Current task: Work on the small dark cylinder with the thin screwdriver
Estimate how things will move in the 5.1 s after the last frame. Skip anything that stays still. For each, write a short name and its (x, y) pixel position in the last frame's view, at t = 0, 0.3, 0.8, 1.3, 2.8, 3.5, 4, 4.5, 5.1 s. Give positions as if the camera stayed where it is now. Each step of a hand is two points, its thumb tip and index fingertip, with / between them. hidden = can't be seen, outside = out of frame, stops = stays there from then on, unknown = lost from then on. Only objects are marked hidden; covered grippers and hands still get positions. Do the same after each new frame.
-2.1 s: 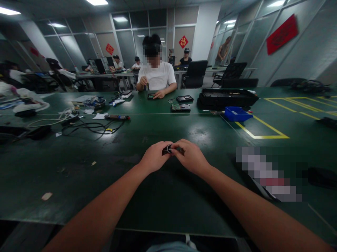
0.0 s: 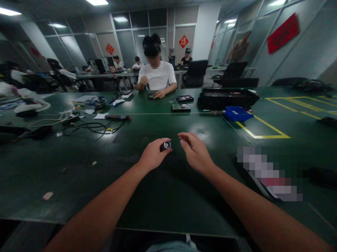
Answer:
thin screwdriver with red handle: (185, 140) (185, 141) (180, 141) (179, 144) (181, 141) (178, 145) (177, 145) (179, 141) (182, 140)
right hand: (182, 140)/(177, 136) (189, 134)/(185, 135) (182, 139)/(179, 137) (177, 142)/(182, 146) (182, 137)/(182, 140) (178, 141)/(187, 152) (180, 143)/(175, 144) (182, 138)/(181, 139) (188, 133)/(185, 137)

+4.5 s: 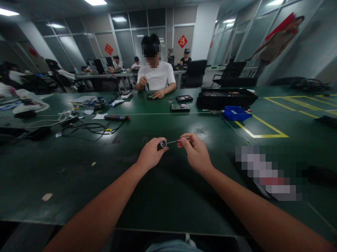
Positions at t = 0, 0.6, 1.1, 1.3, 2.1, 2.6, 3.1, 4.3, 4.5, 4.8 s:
right hand: (181, 138)/(181, 139) (187, 133)/(184, 137) (181, 137)/(182, 141) (178, 139)/(185, 147) (184, 137)/(180, 133) (188, 131)/(185, 134) (188, 132)/(185, 135) (183, 137)/(180, 137) (185, 133)/(183, 135) (191, 130)/(188, 135)

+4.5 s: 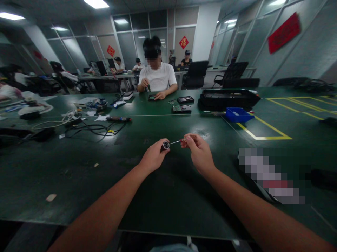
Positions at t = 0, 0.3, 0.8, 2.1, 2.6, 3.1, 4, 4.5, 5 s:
small dark cylinder with silver rim: (165, 146) (167, 149) (167, 150) (166, 150) (169, 151) (170, 154) (165, 147) stops
left hand: (168, 150)/(170, 143) (169, 153)/(172, 145) (169, 155)/(172, 147) (168, 154)/(170, 147) (174, 155)/(178, 149) (174, 157)/(179, 150) (169, 151)/(170, 144) stops
right hand: (187, 136)/(185, 137) (192, 132)/(190, 138) (187, 138)/(184, 141) (175, 160)/(176, 160) (174, 152)/(172, 151) (174, 151)/(176, 149) (189, 140)/(186, 136) (183, 139)/(187, 146) (179, 144)/(185, 148)

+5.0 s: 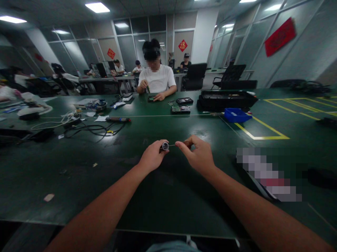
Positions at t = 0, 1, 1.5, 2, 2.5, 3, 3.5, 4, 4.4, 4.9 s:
small dark cylinder with silver rim: (164, 146) (163, 146) (165, 148) (165, 149) (164, 149) (165, 150) (167, 150) (168, 152) (169, 153) (165, 147)
thin screwdriver with red handle: (178, 145) (179, 142) (183, 141) (183, 142) hidden hidden hidden hidden hidden (182, 140)
small black connector insert: (165, 146) (164, 145) (166, 148) (167, 149) (180, 169) (181, 168) (172, 152) (170, 149) (168, 148) (167, 146)
left hand: (167, 150)/(169, 143) (167, 150)/(169, 142) (168, 152)/(171, 145) (166, 152)/(170, 145) (167, 153)/(170, 144) (167, 153)/(169, 145) (169, 154)/(172, 147) (173, 155)/(178, 148) (174, 157)/(179, 149) (170, 151)/(171, 143)
right hand: (178, 143)/(183, 146) (182, 138)/(180, 139) (190, 133)/(186, 137) (189, 134)/(186, 139) (180, 144)/(178, 145) (180, 169)/(180, 168) (175, 153)/(172, 153) (173, 151)/(172, 148) (174, 151)/(177, 149) (180, 141)/(177, 142)

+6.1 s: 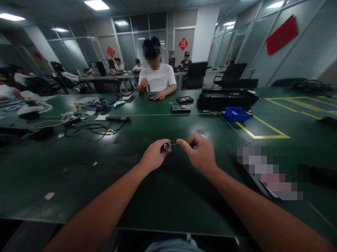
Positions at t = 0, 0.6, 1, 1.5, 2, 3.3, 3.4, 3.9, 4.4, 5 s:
right hand: (179, 140)/(188, 147) (179, 143)/(178, 141) (181, 143)/(178, 135) (180, 143)/(176, 138) (189, 132)/(186, 135) (180, 137)/(187, 147) (180, 138)/(187, 147) (181, 143)/(179, 143) (180, 139)/(179, 138) (181, 140)/(180, 135)

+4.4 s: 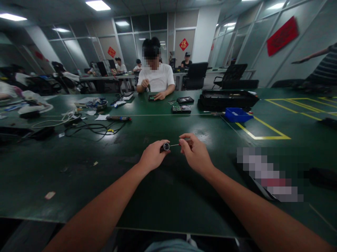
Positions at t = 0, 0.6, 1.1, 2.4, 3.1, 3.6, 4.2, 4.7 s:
thin screwdriver with red handle: (180, 144) (179, 143) (180, 140) (190, 139) hidden hidden hidden (190, 139)
small black connector insert: (166, 146) (166, 145) (165, 145) (179, 159) (177, 162) (172, 149) (169, 147) (167, 145)
left hand: (169, 151)/(170, 142) (168, 150)/(169, 141) (168, 149)/(169, 141) (168, 154)/(171, 145) (169, 155)/(171, 147) (171, 153)/(175, 147) (172, 155)/(177, 147) (170, 150)/(171, 142)
right hand: (180, 140)/(179, 138) (181, 140)/(180, 135) (186, 135)/(183, 136) (184, 137)/(183, 141) (179, 161)/(176, 163) (174, 152)/(171, 151) (173, 150)/(174, 148) (184, 137)/(181, 137)

